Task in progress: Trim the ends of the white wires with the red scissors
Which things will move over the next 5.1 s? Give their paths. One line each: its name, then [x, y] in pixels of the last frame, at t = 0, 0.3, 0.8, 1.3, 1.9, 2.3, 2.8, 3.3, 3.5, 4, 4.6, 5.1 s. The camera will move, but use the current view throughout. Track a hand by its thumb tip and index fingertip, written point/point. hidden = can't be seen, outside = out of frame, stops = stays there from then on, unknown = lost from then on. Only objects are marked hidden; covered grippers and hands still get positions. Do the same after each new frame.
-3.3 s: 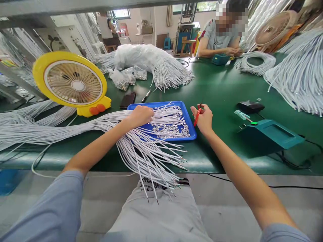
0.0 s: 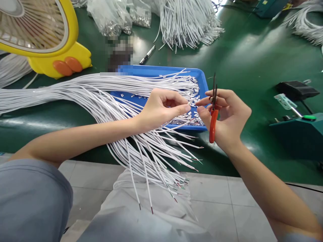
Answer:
red-handled scissors: [215, 110] [214, 110] [213, 110] [204, 111] [200, 113] [200, 114] [209, 109] [222, 115] [219, 115] [219, 112] [221, 115] [217, 114]
white wire: [190, 106] [191, 108] [190, 106] [187, 102] [187, 105] [188, 105] [183, 94] [193, 115] [193, 115] [191, 115] [194, 119] [190, 115]
left hand: [202, 111]/[189, 111] [202, 115]/[186, 112] [201, 105]/[190, 113] [195, 104]/[190, 109] [194, 109]/[194, 110] [198, 108]/[195, 112] [186, 98]/[188, 102] [195, 118]/[193, 120] [196, 117]/[193, 120] [192, 117]/[193, 120] [198, 124]/[190, 129] [198, 120]/[187, 118]
right hand: [197, 108]/[204, 96] [195, 110]/[203, 95] [196, 109]/[201, 95] [188, 116]/[193, 102] [188, 120]/[188, 106] [185, 123]/[186, 108] [192, 113]/[196, 103] [196, 116]/[204, 103] [193, 117]/[202, 103] [191, 117]/[203, 100] [195, 116]/[206, 101] [190, 118]/[201, 101]

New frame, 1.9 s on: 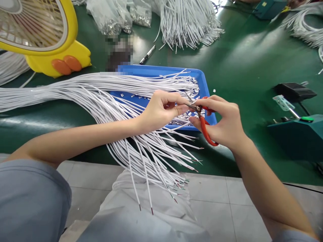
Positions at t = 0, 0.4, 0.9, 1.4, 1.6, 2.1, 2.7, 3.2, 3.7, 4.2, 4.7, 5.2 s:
red-handled scissors: [201, 114] [201, 115] [209, 110] [223, 116] [220, 116] [220, 113] [221, 116] [218, 115] [217, 114] [239, 92] [234, 87] [219, 92]
white wire: [188, 106] [189, 106] [184, 94] [194, 116] [194, 116] [192, 116] [195, 120] [191, 116] [194, 114] [207, 163] hidden hidden
left hand: [195, 110]/[195, 111] [199, 109]/[196, 113] [187, 98]/[188, 103] [195, 119]/[194, 121] [196, 118]/[193, 121] [192, 117]/[194, 121] [199, 125]/[191, 130] [198, 121]/[188, 119] [197, 120]/[190, 124] [211, 167]/[209, 168] outside [160, 82]/[156, 85]
right hand: [189, 121]/[188, 107] [185, 123]/[186, 109] [193, 113]/[196, 103] [197, 117]/[205, 104] [194, 118]/[203, 104] [192, 118]/[204, 101] [196, 117]/[207, 102] [191, 118]/[202, 102] [195, 113]/[204, 99] [226, 88]/[236, 78] [229, 89]/[233, 80] [219, 95]/[216, 87]

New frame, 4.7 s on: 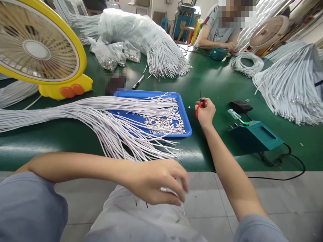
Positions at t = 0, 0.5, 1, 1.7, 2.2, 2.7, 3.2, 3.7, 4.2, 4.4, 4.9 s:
red-handled scissors: [200, 105] [192, 108] [199, 105] [189, 111] [195, 106] [195, 103] [190, 66] [185, 69] [168, 87] [182, 74] [190, 74]
white wire: hidden hidden hidden hidden [152, 99] [168, 126] [152, 76] [157, 80] [147, 71] [148, 72] [152, 81]
left hand: [184, 203]/[181, 204] [148, 103]/[146, 105] [145, 102]/[142, 102] [140, 104]/[142, 107] [150, 103]/[148, 105] [169, 126]/[170, 130] [153, 78]/[154, 83] [156, 88]/[159, 90] [150, 75]/[151, 81] [149, 74]/[154, 82] [155, 80]/[157, 91]
right hand: [197, 106]/[198, 100] [192, 110]/[190, 105] [192, 105]/[193, 102] [183, 111]/[185, 107] [187, 105]/[190, 101] [191, 97]/[194, 93] [167, 69]/[175, 58] [160, 77]/[170, 61] [154, 88]/[156, 71] [161, 78]/[167, 63] [165, 77]/[172, 56]

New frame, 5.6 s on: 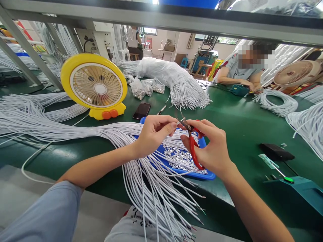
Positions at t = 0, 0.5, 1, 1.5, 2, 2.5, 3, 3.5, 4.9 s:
red-handled scissors: [191, 134] [190, 136] [192, 137] [214, 136] [212, 137] [212, 136] [217, 134] [212, 135] [203, 152]
white wire: [178, 124] [179, 126] [179, 125] [187, 136] [188, 136] [186, 138] [186, 135] [187, 134] hidden
left hand: [180, 122]/[179, 134] [180, 126]/[178, 137] [178, 124]/[179, 134] [190, 137]/[187, 144] [190, 140]/[190, 138] [194, 140]/[187, 148] [194, 144]/[184, 137] [194, 141]/[186, 140] [200, 176]/[195, 177]
right hand: [181, 136]/[181, 124] [181, 138]/[180, 126] [181, 138]/[179, 125] [191, 135]/[198, 122] [189, 134]/[196, 122] [190, 135]/[197, 123] [195, 130]/[199, 122] [191, 133]/[197, 122] [199, 147]/[200, 142]

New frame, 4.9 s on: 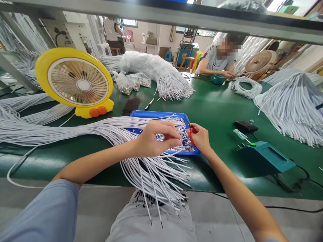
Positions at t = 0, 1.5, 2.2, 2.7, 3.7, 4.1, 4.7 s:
red-handled scissors: [191, 133] [198, 128] [199, 127] [199, 134] [195, 137] [191, 138] [186, 141]
white wire: hidden [158, 124] [187, 163] [179, 142] [177, 141] [176, 137] [175, 135]
left hand: [184, 142]/[182, 144] [150, 126]/[151, 127] [187, 167]/[186, 168] [184, 146]/[182, 144] [182, 142]/[179, 142] [179, 140]/[179, 141] [179, 135]/[177, 137]
right hand: [187, 129]/[187, 125] [193, 126]/[194, 121] [193, 125]/[195, 121] [188, 132]/[192, 127] [183, 137]/[186, 132] [181, 138]/[184, 132] [177, 142]/[177, 133]

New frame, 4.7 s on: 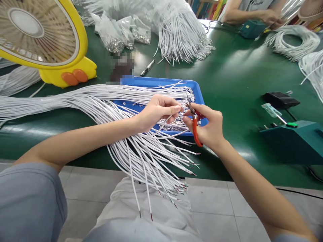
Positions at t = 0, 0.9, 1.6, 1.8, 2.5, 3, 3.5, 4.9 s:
red-handled scissors: [194, 119] [191, 120] [192, 119] [205, 114] [214, 115] [212, 117] [215, 116] [207, 112]
white wire: [179, 109] [180, 111] [180, 109] [180, 107] [187, 116] [187, 120] [187, 119] [188, 126]
left hand: [186, 109]/[182, 113] [189, 114]/[180, 120] [188, 109]/[183, 115] [185, 106]/[183, 112] [197, 118]/[186, 123] [193, 121]/[187, 128] [198, 127]/[185, 125] [190, 126]/[186, 132]
right hand: [182, 120]/[183, 107] [180, 122]/[178, 111] [180, 121]/[180, 112] [186, 114]/[189, 104] [190, 116]/[196, 103] [188, 118]/[196, 106] [193, 115]/[198, 105] [191, 111]/[196, 100]

